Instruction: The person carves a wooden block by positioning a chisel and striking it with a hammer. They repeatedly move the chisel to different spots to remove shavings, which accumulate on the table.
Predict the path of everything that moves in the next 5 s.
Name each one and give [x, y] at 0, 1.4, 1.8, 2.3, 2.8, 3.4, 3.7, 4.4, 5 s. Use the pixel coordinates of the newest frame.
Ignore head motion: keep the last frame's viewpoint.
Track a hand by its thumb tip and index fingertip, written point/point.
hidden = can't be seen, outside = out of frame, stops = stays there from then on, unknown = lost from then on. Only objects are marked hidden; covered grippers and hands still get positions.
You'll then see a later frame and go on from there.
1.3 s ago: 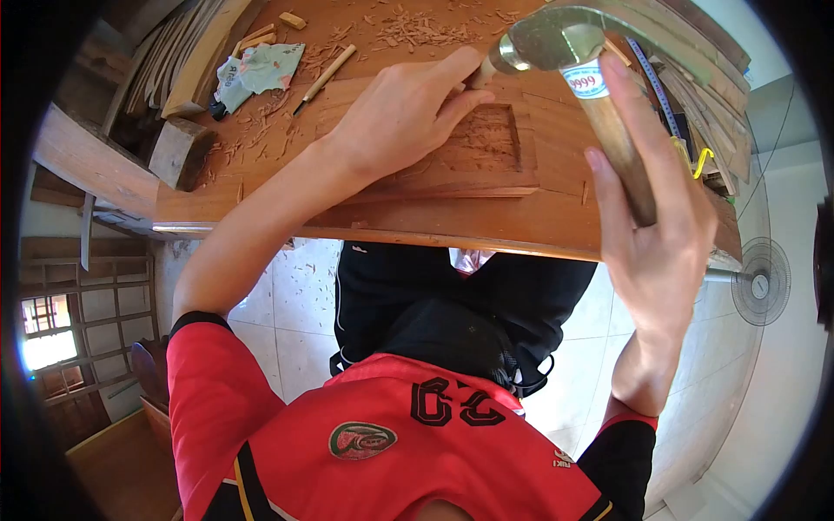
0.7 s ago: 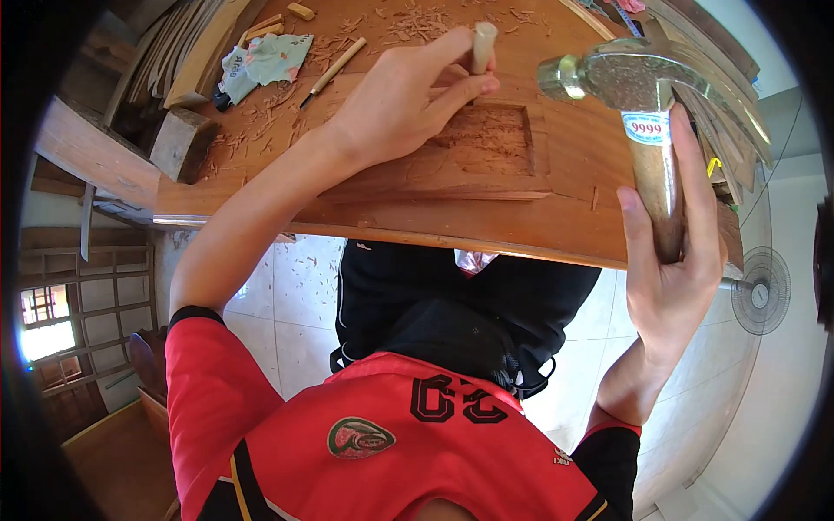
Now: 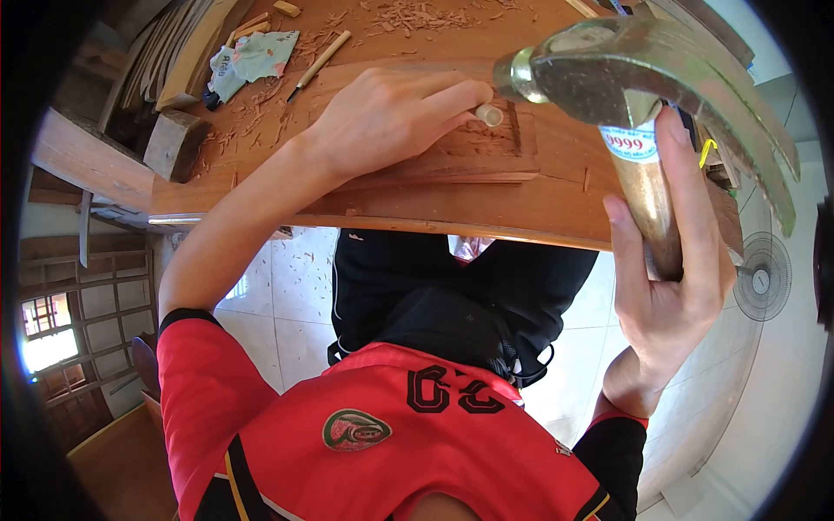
claw hammer with wooden handle: [636, 162] [665, 185] [658, 194] [637, 182] [632, 191] [629, 191] [641, 190] [656, 183] [649, 186]
chisel with pale wooden handle: [485, 115] [497, 65] [436, 35] [450, 38] [499, 68] [411, 38] [477, 83] [483, 43] [485, 41]
left hand: [464, 122]/[466, 100] [491, 87]/[484, 59] [452, 50]/[441, 43] [456, 61]/[450, 43] [487, 92]/[473, 67] [428, 60]/[429, 50] [467, 101]/[475, 84] [495, 56]/[487, 45] [499, 44]/[497, 42]
right hand: [616, 198]/[652, 114] [642, 220]/[682, 150] [638, 230]/[676, 164] [620, 220]/[651, 148] [616, 228]/[645, 156] [609, 225]/[644, 163] [621, 224]/[655, 160] [642, 212]/[677, 145] [625, 223]/[659, 160]

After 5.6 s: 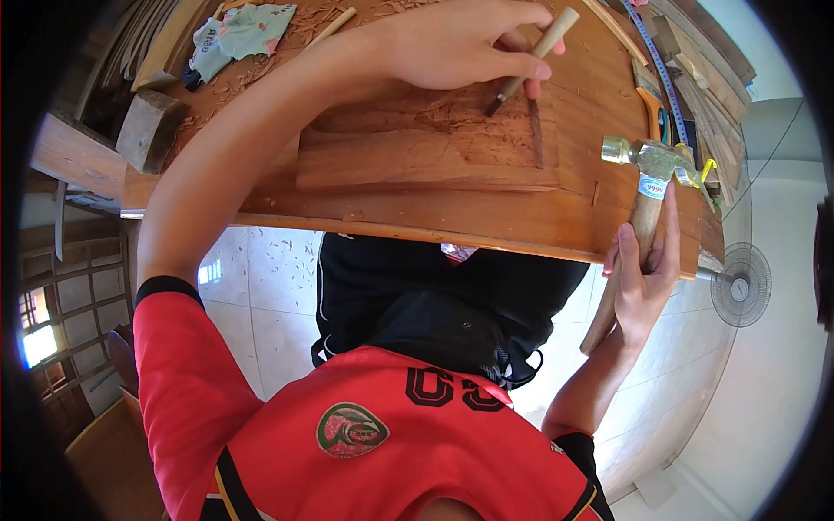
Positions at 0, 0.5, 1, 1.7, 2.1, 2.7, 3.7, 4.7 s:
claw hammer with wooden handle: [646, 215] [633, 205] [639, 175] [632, 174] [635, 175] [633, 168] [750, 116] [660, 209]
chisel with pale wooden handle: [534, 59] [459, 49] [442, 147] [405, 4] [438, 24] [467, 99] [531, 114] [484, 201]
left hand: [551, 57]/[555, 44] [446, 64]/[447, 77] [419, 156]/[412, 134] outside/[389, 27] [482, 45]/[438, 34] [470, 114]/[473, 94] [516, 151]/[511, 118] [489, 206]/[477, 204]
right hand: [626, 227]/[663, 184] [616, 222]/[649, 173] [635, 185]/[653, 153] [628, 188]/[646, 159] [628, 190]/[648, 160] [614, 189]/[643, 155] [725, 154]/[753, 80] [626, 240]/[666, 184]

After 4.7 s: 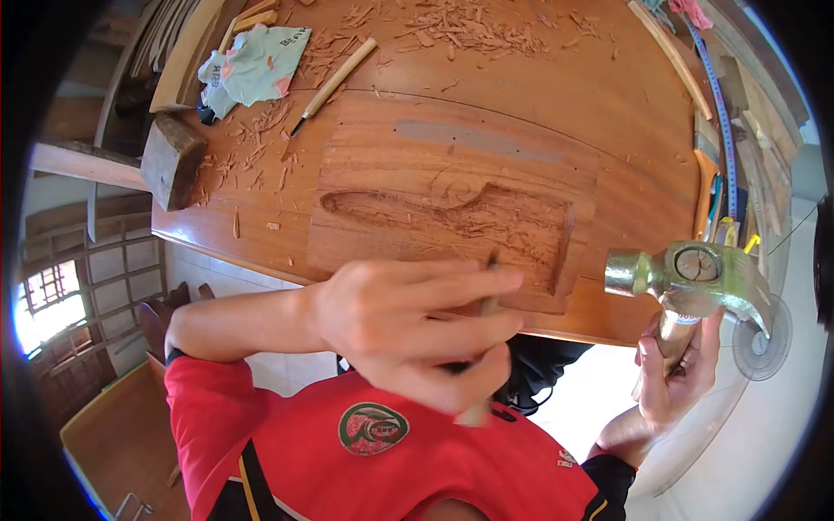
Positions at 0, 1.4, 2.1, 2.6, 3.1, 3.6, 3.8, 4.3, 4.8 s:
claw hammer with wooden handle: [679, 323] [743, 408] [676, 332] [691, 326] [700, 330] [710, 340] [739, 363] [700, 406] [698, 388]
chisel with pale wooden handle: [483, 339] [570, 306] [414, 257] [530, 246] [532, 261] [535, 277] [545, 296] [537, 316] [438, 310]
left hand: [489, 341]/[474, 346] [542, 327]/[571, 295] [437, 271]/[435, 256] [512, 281]/[507, 262] [519, 294]/[533, 246] [514, 303]/[540, 265] [513, 308]/[541, 281] [518, 329]/[546, 307] [462, 319]/[464, 301]
right hand: [635, 345]/[695, 296] [692, 400]/[744, 372] [634, 360]/[692, 310] [651, 340]/[711, 295] [676, 339]/[738, 293] [683, 352]/[752, 302] [699, 362]/[774, 317] [660, 410]/[702, 396] [645, 399]/[719, 371]

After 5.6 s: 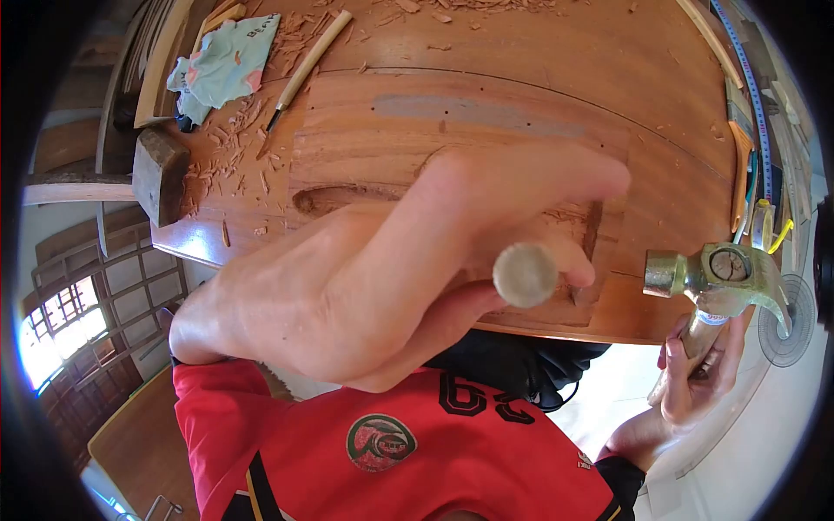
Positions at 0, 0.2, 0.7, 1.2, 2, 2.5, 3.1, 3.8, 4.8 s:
claw hammer with wooden handle: [706, 327] [708, 326] [713, 342] [749, 360] [724, 382] [709, 336] [713, 348] [696, 440] [700, 369]
chisel with pale wooden handle: [525, 274] [558, 300] [597, 284] [613, 330] [516, 392] [489, 263] [554, 303] [528, 366] [562, 360]
left hand: [471, 251]/[570, 182] [517, 309]/[582, 261] [546, 286]/[614, 239] [536, 331]/[606, 298] [498, 401]/[526, 401] [467, 279]/[545, 178] [499, 305]/[564, 284] [497, 372]/[537, 373] [497, 353]/[567, 326]
right hand: [665, 344]/[724, 299] [668, 343]/[727, 299] [684, 349]/[744, 307] [722, 368]/[791, 333] [677, 401]/[743, 361] [667, 358]/[724, 309] [670, 364]/[731, 321] [677, 428]/[721, 406] [666, 377]/[719, 357]

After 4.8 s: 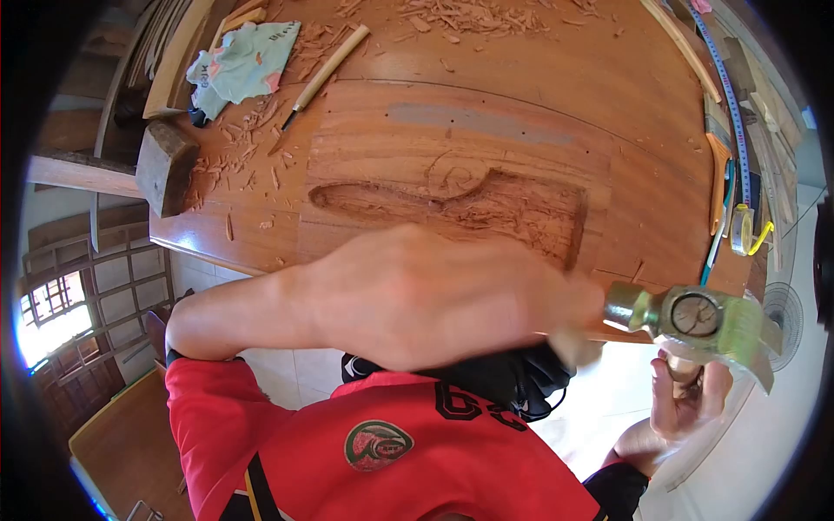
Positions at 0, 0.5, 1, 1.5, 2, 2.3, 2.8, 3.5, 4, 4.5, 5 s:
claw hammer with wooden handle: [685, 357] [687, 364] [689, 363] [719, 420] [691, 369] [687, 347] [748, 385] [715, 381] [695, 332] [690, 330] [687, 335]
chisel with pale wooden handle: [558, 332] [506, 232] [539, 268] [558, 335] [446, 317] [502, 228] [549, 294] [470, 336] [464, 185] [545, 244] [550, 196]
left hand: [498, 330]/[561, 300] [470, 255]/[546, 191] [497, 285]/[569, 258] [475, 332]/[551, 320] [450, 305]/[501, 289] [473, 256]/[534, 207] [494, 302]/[547, 282] [460, 353]/[485, 360] [454, 225]/[493, 188] [490, 263]/[532, 243] [499, 228]/[541, 230]
right hand: [654, 369]/[703, 342] [654, 378]/[714, 349] [655, 374]/[719, 346] [676, 411]/[750, 411] [643, 387]/[715, 352] [642, 369]/[701, 328] [706, 389]/[781, 332] [664, 401]/[737, 360] [655, 359]/[704, 307] [652, 347]/[702, 303] [649, 354]/[701, 309]

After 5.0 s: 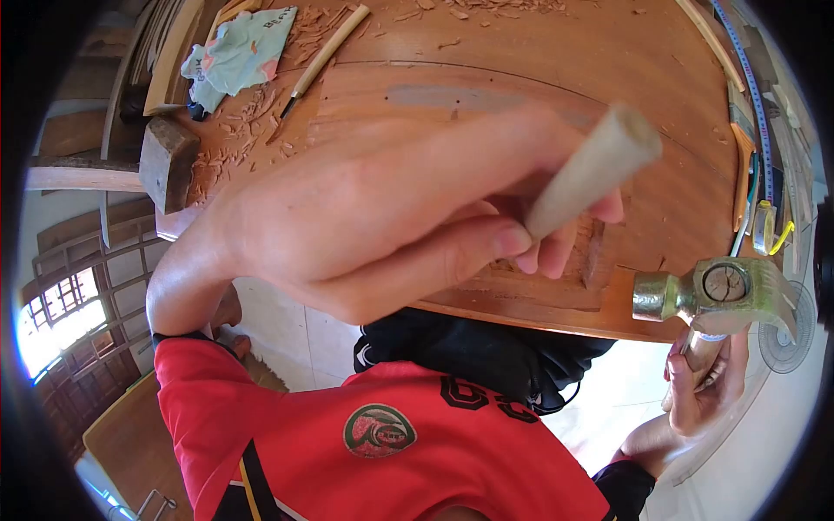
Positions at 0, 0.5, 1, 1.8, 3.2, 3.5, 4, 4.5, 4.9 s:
claw hammer with wooden handle: [706, 341] [700, 345] [698, 346] [734, 343] [698, 290] [705, 276] [709, 275] [714, 270] [715, 271]
chisel with pale wooden handle: [569, 193] [576, 308] [577, 217] [587, 251] [554, 278] [594, 207] [272, 64] [285, 81] [294, 91]
left hand: [509, 229]/[558, 234] [515, 286]/[556, 282] [515, 258]/[573, 249] [538, 286]/[585, 259] [520, 259]/[547, 251] [536, 179]/[568, 163] [268, 96]/[291, 57] outside [310, 163]/[303, 106]
right hand: [667, 359]/[722, 314] [662, 359]/[714, 316] [657, 365]/[709, 322] [691, 370]/[754, 323] [668, 310]/[716, 253] [687, 300]/[720, 234] [697, 294]/[733, 239] stops

